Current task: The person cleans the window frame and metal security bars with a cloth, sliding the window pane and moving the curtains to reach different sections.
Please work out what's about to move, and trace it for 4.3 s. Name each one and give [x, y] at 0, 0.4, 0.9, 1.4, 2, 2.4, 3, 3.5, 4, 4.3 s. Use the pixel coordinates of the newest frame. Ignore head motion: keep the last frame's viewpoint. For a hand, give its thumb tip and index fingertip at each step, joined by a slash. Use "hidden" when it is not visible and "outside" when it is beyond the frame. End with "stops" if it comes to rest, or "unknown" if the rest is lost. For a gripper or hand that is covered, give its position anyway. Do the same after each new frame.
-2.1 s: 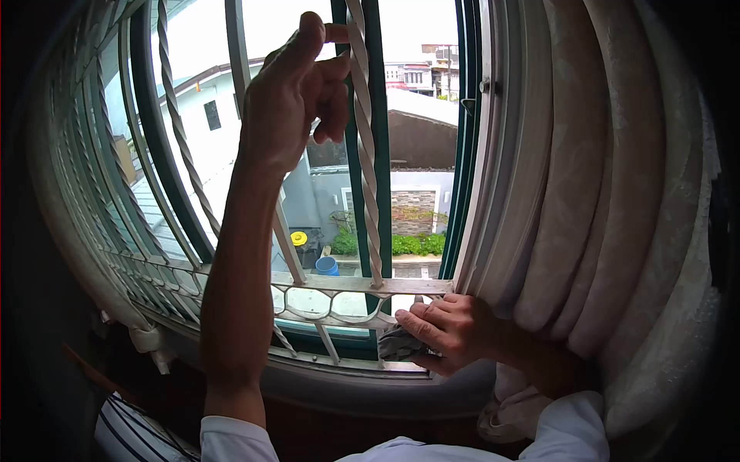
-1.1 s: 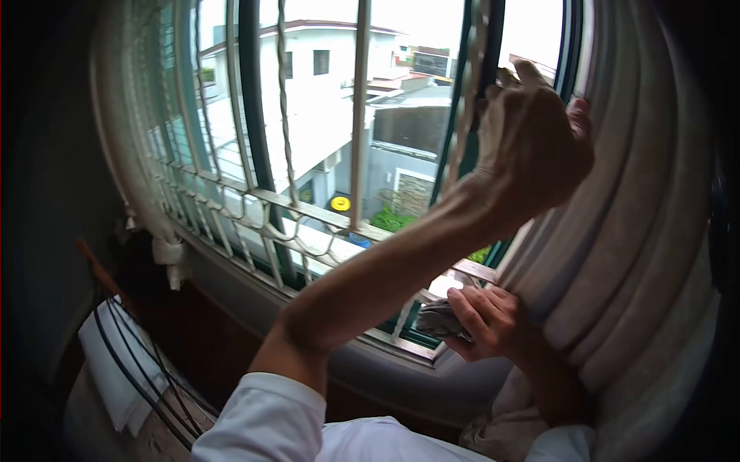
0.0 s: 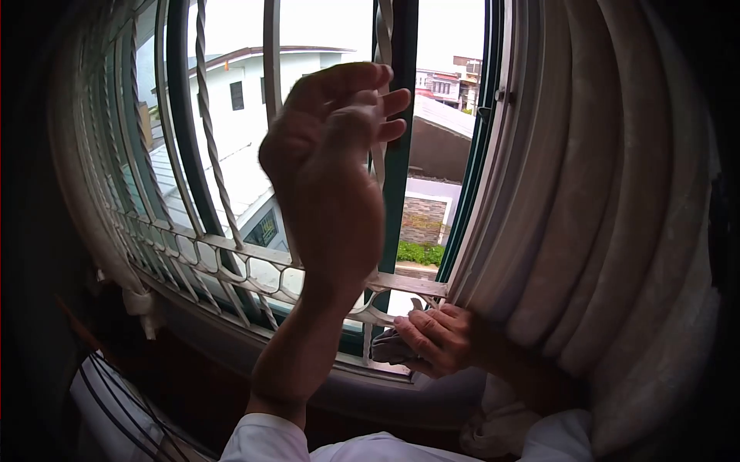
green-framed sliding window pane: [289, 144] [289, 144] [289, 127] [288, 119] [287, 123] [291, 126] [290, 129] [325, 135] [330, 132] [308, 182]
left hand: [353, 89]/[373, 62] [294, 112]/[321, 84] [498, 132]/[420, 88] [494, 82]/[409, 59] [490, 76]/[429, 54] [504, 42]/[419, 35] outside/[437, 21] outside/[504, 18] [536, 34]/[518, 33] [480, 39]/[485, 44]

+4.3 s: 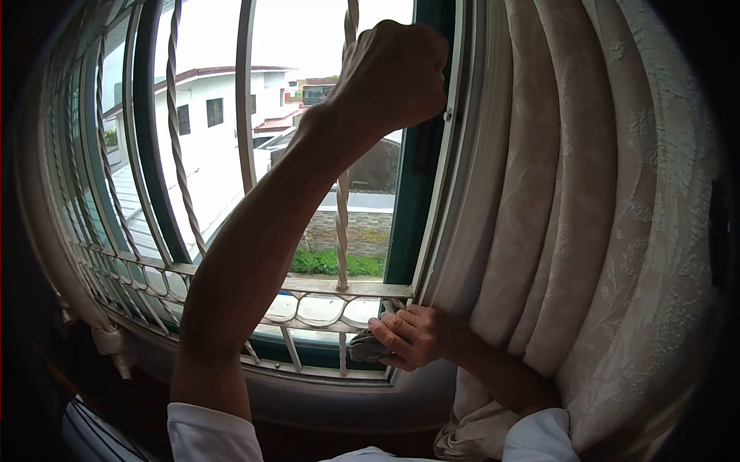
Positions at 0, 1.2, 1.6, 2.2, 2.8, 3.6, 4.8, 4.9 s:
grey cleaning cloth: [368, 344] [371, 331] [369, 329] [286, 412] [265, 391] [187, 399] [78, 322] [78, 319]
left hand: [428, 69]/[431, 73] [399, 88]/[394, 85] [420, 103]/[419, 91] [241, 428]/[217, 416] [180, 377]/[177, 369] [112, 373]/[115, 370] [48, 272]/[50, 269] [51, 272]/[53, 269]
right hand: [380, 347]/[373, 318] [380, 341]/[377, 309] [376, 335]/[371, 301] [268, 385]/[267, 400] [244, 363]/[252, 369] [175, 385]/[183, 387] [76, 316]/[79, 319] [77, 313]/[80, 317]

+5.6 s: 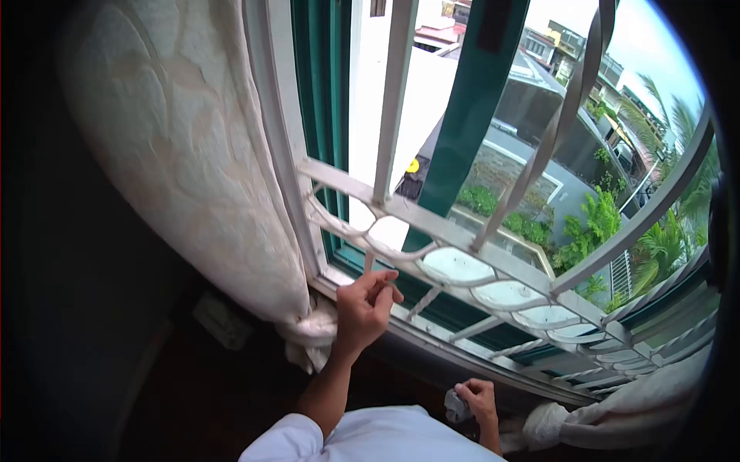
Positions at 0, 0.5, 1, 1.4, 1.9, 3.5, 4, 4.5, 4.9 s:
grey cleaning cloth: [457, 404] [405, 403] [485, 368] [467, 349] [464, 351] hidden hidden hidden outside
green-framed sliding window pane: [595, 162] [595, 162] [600, 175] [565, 214] [580, 185] hidden hidden hidden hidden
left hand: [387, 284]/[395, 272] [388, 32]/[397, 35] [457, 42]/[463, 81] [448, 55]/[457, 70] [449, 62]/[452, 69] unknown
right hand: [456, 384]/[458, 390] [404, 383]/[407, 386] [500, 340]/[500, 353] [478, 321]/[484, 336] [478, 322]/[479, 337] unknown

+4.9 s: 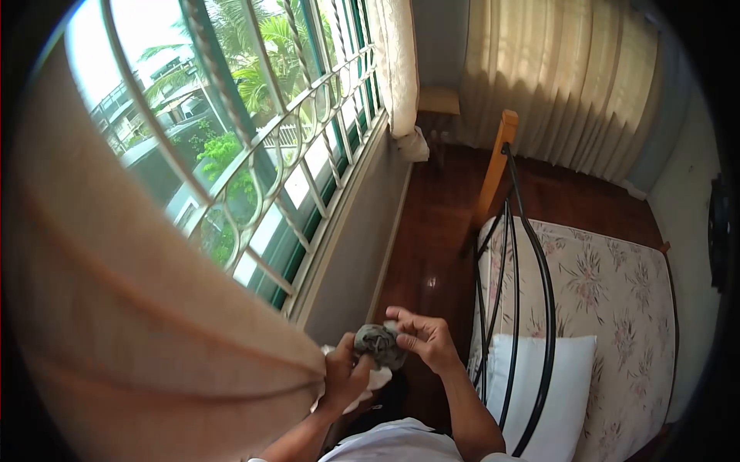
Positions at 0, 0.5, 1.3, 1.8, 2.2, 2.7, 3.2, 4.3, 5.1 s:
grey cleaning cloth: [379, 345] [380, 238] [399, 141] [383, 118] [391, 99] hidden hidden [377, 112] [369, 112]
cream leaf-patterned curtain: [397, 64] [397, 64] [397, 64] [397, 64] [397, 64] [396, 21] outside [407, 62] [407, 62]
left hand: [367, 351]/[369, 340] [366, 249]/[369, 245] [395, 132]/[399, 140] [378, 119]/[367, 110] [391, 94]/[383, 83] unknown
right hand: [397, 335]/[396, 310] [388, 204]/[382, 213] [407, 141]/[399, 139] [384, 118]/[377, 118] [395, 89]/[391, 87] unknown

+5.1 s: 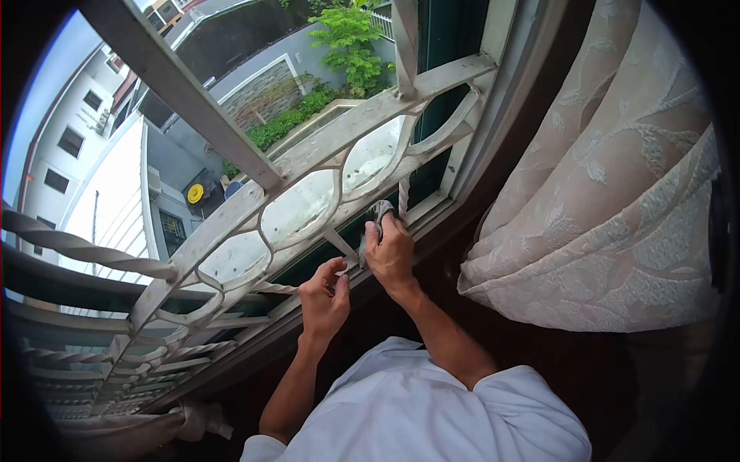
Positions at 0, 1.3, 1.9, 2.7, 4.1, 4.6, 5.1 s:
grey cleaning cloth: [376, 225] [386, 279] [317, 271] [316, 347] [310, 260] [329, 252] [330, 260]
left hand: [343, 274]/[341, 258] [319, 314]/[329, 308] [280, 321]/[282, 298] [302, 341]/[296, 321] [311, 262]/[308, 265] [319, 257]/[315, 256] [324, 258]/[323, 255]
right hand: [369, 221]/[381, 212] [395, 273]/[385, 263] [327, 244]/[340, 229] [320, 343]/[313, 322] [360, 247]/[360, 242] [365, 256]/[357, 248] [359, 254]/[353, 251]

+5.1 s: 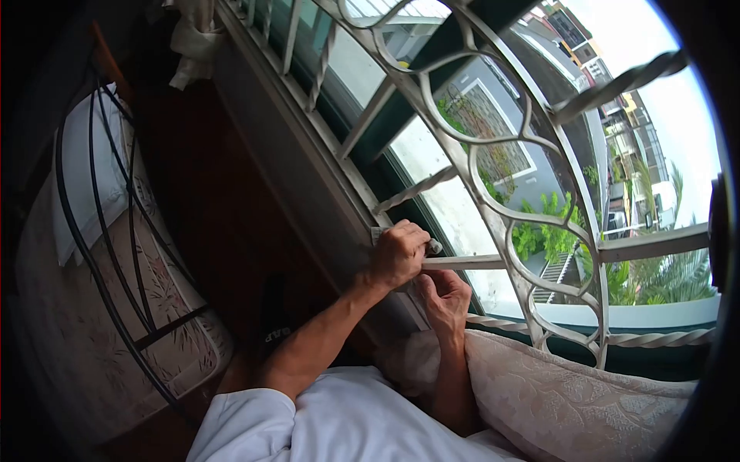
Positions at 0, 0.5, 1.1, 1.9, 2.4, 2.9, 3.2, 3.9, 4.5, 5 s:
grey cleaning cloth: [419, 244] [385, 197] [379, 213] [407, 220] [390, 184] [389, 190] [389, 182] [362, 165] [389, 142] [392, 135]
left hand: [421, 237]/[426, 237] [389, 173]/[387, 170] [389, 181]/[390, 180] [419, 236]/[422, 214] [440, 212]/[401, 176] [431, 210]/[402, 181] [426, 202]/[407, 178] [381, 166]/[369, 142] [407, 156]/[393, 118] [414, 158]/[417, 123]
right hand: [422, 274]/[423, 267] [426, 272]/[423, 271] [430, 267]/[430, 262] [423, 271]/[424, 268] [420, 276]/[422, 266] [427, 282]/[424, 268] [427, 280]/[423, 266] [427, 280]/[424, 270] [380, 245]/[390, 234] [448, 39]/outside

